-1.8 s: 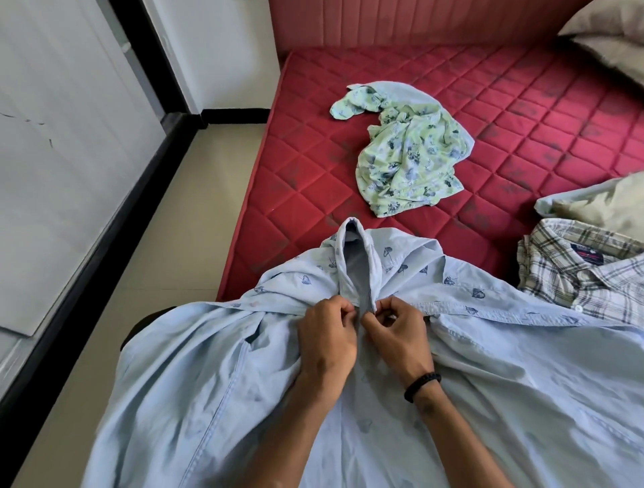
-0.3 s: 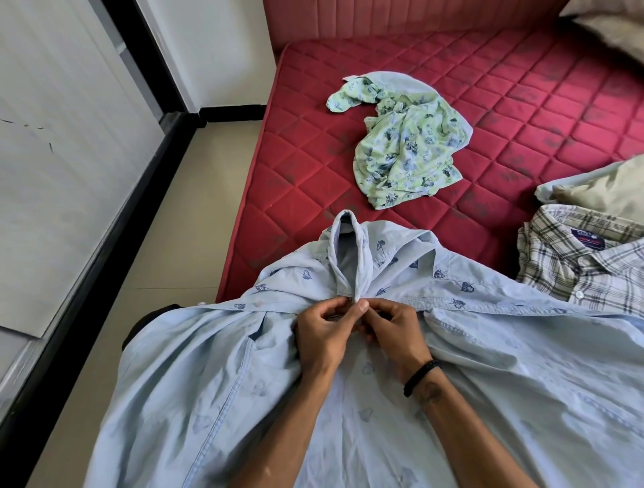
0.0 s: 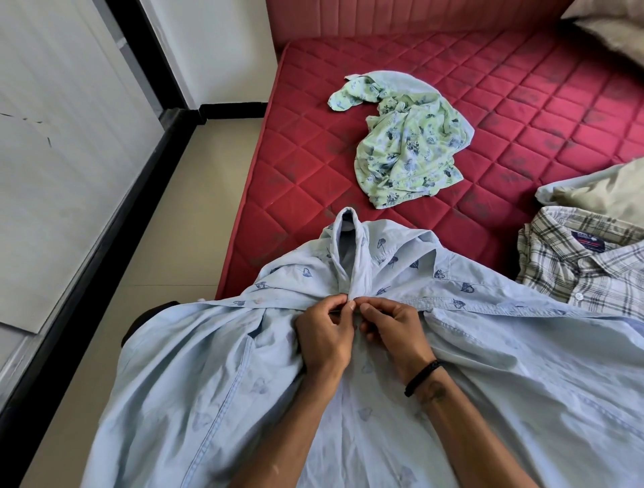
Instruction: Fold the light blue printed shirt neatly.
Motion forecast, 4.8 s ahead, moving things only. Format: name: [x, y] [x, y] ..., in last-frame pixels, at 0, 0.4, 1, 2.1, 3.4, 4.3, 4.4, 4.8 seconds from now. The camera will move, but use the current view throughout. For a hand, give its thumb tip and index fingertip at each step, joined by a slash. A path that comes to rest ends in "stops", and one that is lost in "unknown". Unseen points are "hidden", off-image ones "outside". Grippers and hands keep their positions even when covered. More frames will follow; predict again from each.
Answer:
light blue printed shirt: [367, 382] [365, 381] [367, 381] [366, 381] [371, 336] hidden hidden hidden
left hand: [349, 300]/[347, 295] [349, 293]/[351, 294] [353, 295]/[340, 284] [358, 286]/[357, 286] [319, 222]/[320, 226] unknown
right hand: [363, 308]/[354, 306] [359, 302]/[357, 295] [360, 299]/[365, 295] [368, 292]/[366, 297] [413, 217]/[412, 217] unknown

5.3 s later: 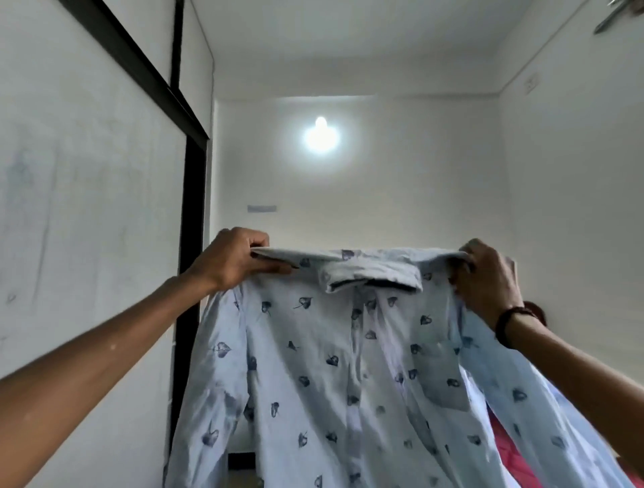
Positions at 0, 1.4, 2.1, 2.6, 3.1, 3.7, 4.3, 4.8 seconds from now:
light blue printed shirt: [357, 392] outside outside outside outside outside stops
left hand: [292, 266]/[253, 263] outside outside outside outside outside outside outside
right hand: [462, 262]/[459, 264] outside outside outside outside outside outside outside

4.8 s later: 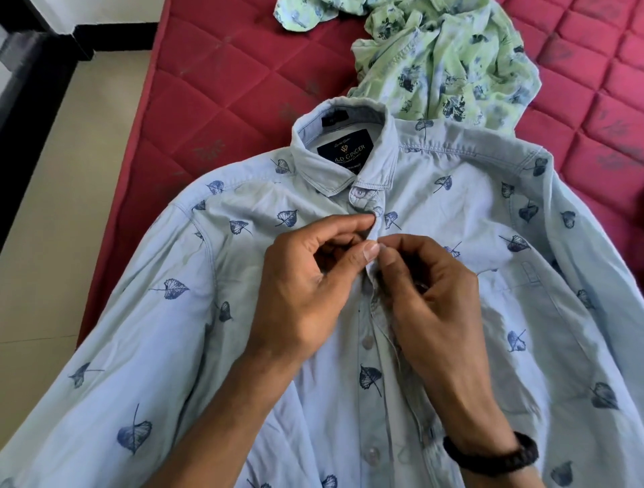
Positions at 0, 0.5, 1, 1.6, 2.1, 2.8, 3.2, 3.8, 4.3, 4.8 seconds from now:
light blue printed shirt: [364, 342] [374, 396] [376, 408] [383, 406] [380, 407] [377, 414] [377, 418] outside outside outside
left hand: [366, 246]/[366, 217] [367, 347]/[380, 337] [362, 334]/[368, 331] [374, 344]/[379, 339] [369, 337]/[375, 334] [367, 328]/[356, 322] [369, 329]/[355, 320] [385, 445]/[391, 438] [376, 460]/[384, 438] [357, 453]/[375, 440]
right hand: [385, 250]/[375, 252] [381, 370]/[395, 347] [400, 340]/[404, 356] [399, 347]/[400, 352] [390, 349]/[384, 349] [379, 347]/[381, 351] [382, 347]/[373, 337] [398, 475]/[432, 447] outside/[418, 464] outside/[415, 440]

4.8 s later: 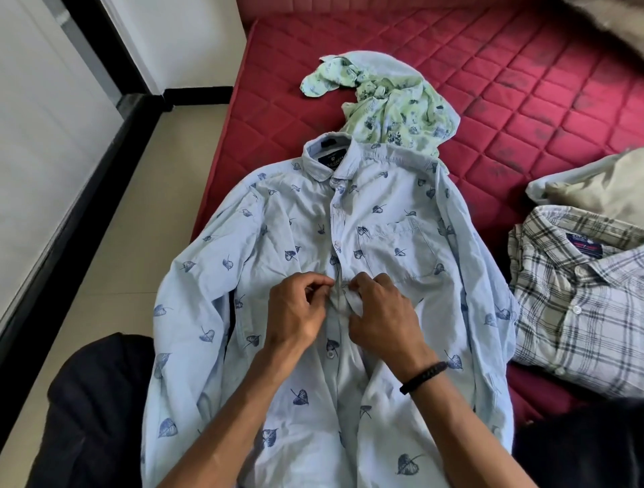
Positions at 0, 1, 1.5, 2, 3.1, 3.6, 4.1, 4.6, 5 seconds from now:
light blue printed shirt: [337, 317] [334, 317] [336, 318] [330, 318] [339, 333] [337, 335] [337, 329] stops
left hand: [323, 287]/[332, 282] [334, 286]/[334, 282] [330, 285]/[331, 279] [331, 281]/[325, 280] [328, 352]/[334, 339] [330, 350]/[334, 342] [336, 349]/[328, 344] [338, 347]/[321, 347] [334, 346]/[319, 345]
right hand: [355, 317]/[353, 288] [342, 286]/[345, 286] [343, 283]/[340, 284] [332, 290]/[334, 287] [362, 348]/[365, 358] [355, 353]/[362, 360] [344, 355]/[342, 350] stops

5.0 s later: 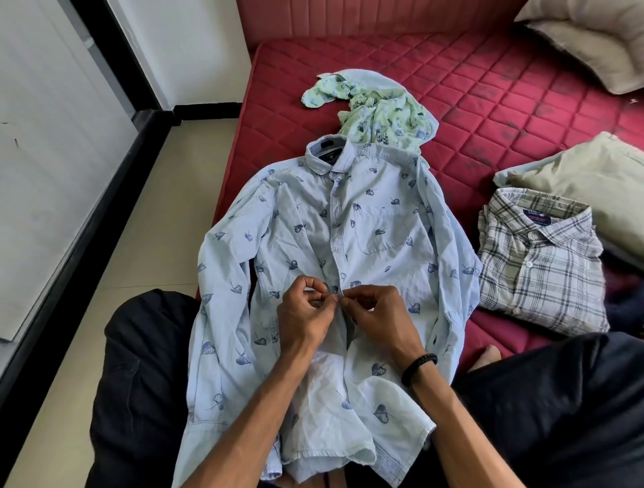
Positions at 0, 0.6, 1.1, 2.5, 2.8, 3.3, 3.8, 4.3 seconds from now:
left hand: [336, 296]/[324, 293] [337, 293]/[337, 287] [337, 288]/[328, 284] [265, 347]/[277, 332] [239, 295]/[254, 280] [291, 333]/[299, 317] [310, 320]/[307, 316] [345, 324]/[346, 318]
right hand: [345, 300]/[341, 299] [345, 295]/[344, 300] [347, 291]/[343, 296] [345, 330]/[368, 311] [370, 313]/[370, 316] [358, 321]/[362, 319] [366, 309]/[368, 317] [353, 330]/[357, 332]

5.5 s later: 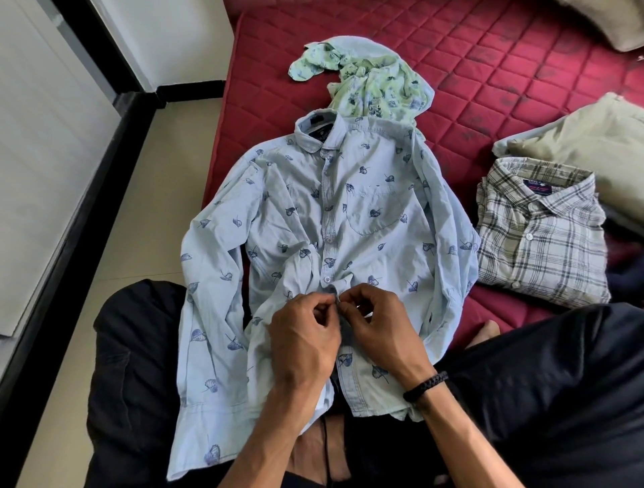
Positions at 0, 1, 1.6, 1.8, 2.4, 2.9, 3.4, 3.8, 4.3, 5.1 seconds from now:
left hand: [332, 303]/[335, 298] [332, 291]/[328, 290] [327, 288]/[324, 285] [330, 289]/[321, 287] [331, 295]/[328, 289] [325, 253]/[311, 239] [320, 248]/[312, 242] [312, 311]/[292, 312] [315, 328]/[323, 300] [313, 320]/[317, 314]
right hand: [343, 303]/[340, 306] [331, 304]/[338, 305] [334, 299]/[336, 294] [333, 300]/[334, 293] [340, 299]/[343, 308] [334, 256]/[333, 263] [335, 323]/[333, 322] [318, 319]/[340, 305] [347, 296]/[352, 309] [338, 312]/[341, 313]

